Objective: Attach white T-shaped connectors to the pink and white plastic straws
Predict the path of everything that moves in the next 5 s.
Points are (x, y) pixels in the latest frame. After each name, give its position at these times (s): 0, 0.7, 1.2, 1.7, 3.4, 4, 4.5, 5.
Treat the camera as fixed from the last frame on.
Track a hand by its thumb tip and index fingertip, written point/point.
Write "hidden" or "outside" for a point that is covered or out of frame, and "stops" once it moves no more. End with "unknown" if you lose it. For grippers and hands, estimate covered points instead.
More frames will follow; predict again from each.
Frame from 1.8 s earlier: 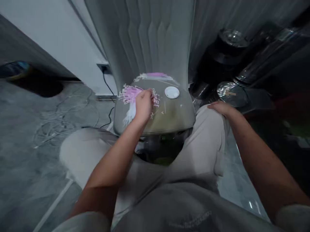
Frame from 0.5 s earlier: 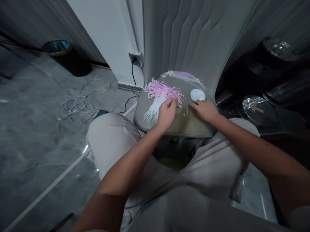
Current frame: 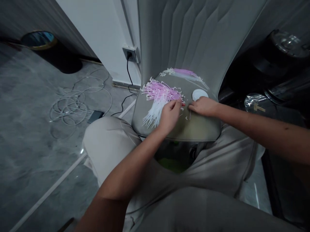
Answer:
white straw with T-shaped connector: hidden hidden (199, 130) (200, 124) (204, 124) (204, 125) (204, 123) (199, 125)
pink plastic straw: hidden hidden hidden (210, 123) (219, 123) (220, 124) (216, 123) (209, 122)
left hand: (181, 99)/(184, 107) (184, 103)/(186, 111) (197, 113)/(195, 115) (186, 104)/(183, 103) (103, 121)/(101, 120) (122, 150)/(98, 133) (106, 128)/(101, 119) unknown
right hand: (194, 109)/(193, 109) (203, 106)/(203, 105) (195, 122)/(189, 122) (198, 120)/(195, 124) (204, 118)/(201, 120) (205, 118)/(201, 121) (205, 119)/(201, 122) (200, 120)/(197, 122)

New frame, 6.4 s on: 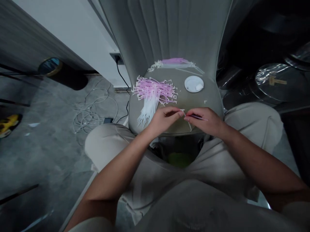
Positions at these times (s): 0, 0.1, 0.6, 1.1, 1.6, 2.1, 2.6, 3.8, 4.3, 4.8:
white straw with T-shaped connector: (188, 121) (187, 121) (187, 125) (185, 111) (189, 118) (192, 119) (192, 124) (189, 124) (186, 124) (183, 126)
pink plastic straw: (196, 117) (196, 118) (193, 119) (199, 110) (205, 101) (199, 105) (194, 105) (204, 113) (210, 114) (201, 117)
left hand: (186, 114)/(183, 114) (185, 114)/(183, 113) (182, 118)/(179, 123) (179, 111)/(183, 109) (184, 113)/(185, 117) (188, 116)/(188, 122) (190, 118)/(189, 126) (188, 120)/(190, 125) (182, 113)/(187, 120) (176, 115)/(179, 123)
right hand: (185, 119)/(186, 121) (184, 120)/(185, 122) (184, 121)/(184, 123) (191, 110)/(184, 107) (192, 106)/(189, 110) (187, 112)/(185, 116) (186, 115)/(189, 121) (188, 116)/(187, 118) (192, 113)/(189, 114) (185, 116)/(182, 115)

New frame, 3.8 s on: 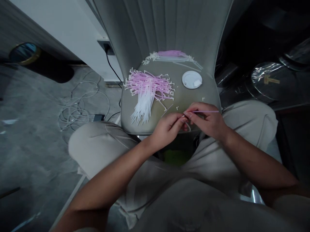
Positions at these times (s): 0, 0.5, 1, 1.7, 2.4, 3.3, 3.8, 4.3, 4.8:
white straw with T-shaped connector: (187, 123) (184, 124) (180, 125) (174, 115) (179, 115) (179, 115) (179, 115) hidden hidden
pink plastic straw: (203, 111) (211, 113) (200, 116) (201, 112) (198, 117) (198, 116) (198, 117) stops
left hand: (187, 119)/(188, 124) (180, 112)/(185, 119) (174, 114)/(176, 122) (174, 110)/(177, 118) (177, 114)/(180, 124) stops
right hand: (186, 114)/(185, 116) (191, 111)/(188, 112) (183, 114)/(180, 113) (186, 111)/(182, 109) (185, 116)/(180, 114) (185, 116)/(180, 115) (185, 115)/(180, 116) stops

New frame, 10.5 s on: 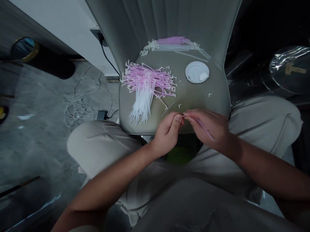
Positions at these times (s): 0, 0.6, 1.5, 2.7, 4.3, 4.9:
white straw with T-shaped connector: hidden hidden hidden (174, 114) (163, 114) (173, 125)
pink plastic straw: (201, 124) (201, 125) (205, 129) (197, 120) (203, 113) (187, 125)
left hand: (180, 116)/(181, 126) (180, 117)/(182, 125) (184, 126)/(185, 128) (183, 111)/(181, 118) (173, 111)/(174, 112) (169, 115)/(180, 103)
right hand: (188, 120)/(182, 119) (189, 119)/(181, 118) (189, 124)/(183, 122) (185, 119)/(180, 111) (191, 122)/(186, 119) (177, 136)/(174, 133)

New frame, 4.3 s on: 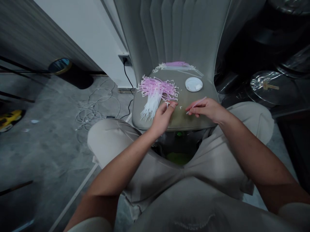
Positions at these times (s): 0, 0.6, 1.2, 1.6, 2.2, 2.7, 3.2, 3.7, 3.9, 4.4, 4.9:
white straw with T-shaped connector: (170, 106) (176, 113) (189, 120) (191, 124) (200, 124) (202, 129) (200, 127) (195, 118) (198, 117) (196, 118) (199, 125)
pink plastic straw: (196, 106) (185, 112) (191, 117) (192, 119) (200, 99) (202, 107) (201, 106) (201, 103) (201, 103) (202, 103) (199, 107)
left hand: (176, 102)/(177, 106) (174, 103)/(181, 99) (180, 111)/(176, 119) (184, 115)/(176, 124) (195, 120)/(190, 128) (196, 123)/(190, 131) (195, 122)/(190, 131) (191, 115)/(187, 124) (190, 116)/(186, 125) (190, 117)/(192, 126) (193, 121)/(192, 130)
right hand: (188, 111)/(185, 111) (179, 119)/(176, 120) (186, 125)/(186, 128) (188, 129)/(189, 133) (193, 105)/(190, 106) (191, 114)/(190, 115) (189, 114)/(188, 117) (193, 109)/(192, 112) (193, 110)/(192, 114) (193, 110)/(192, 114) (187, 115)/(187, 115)

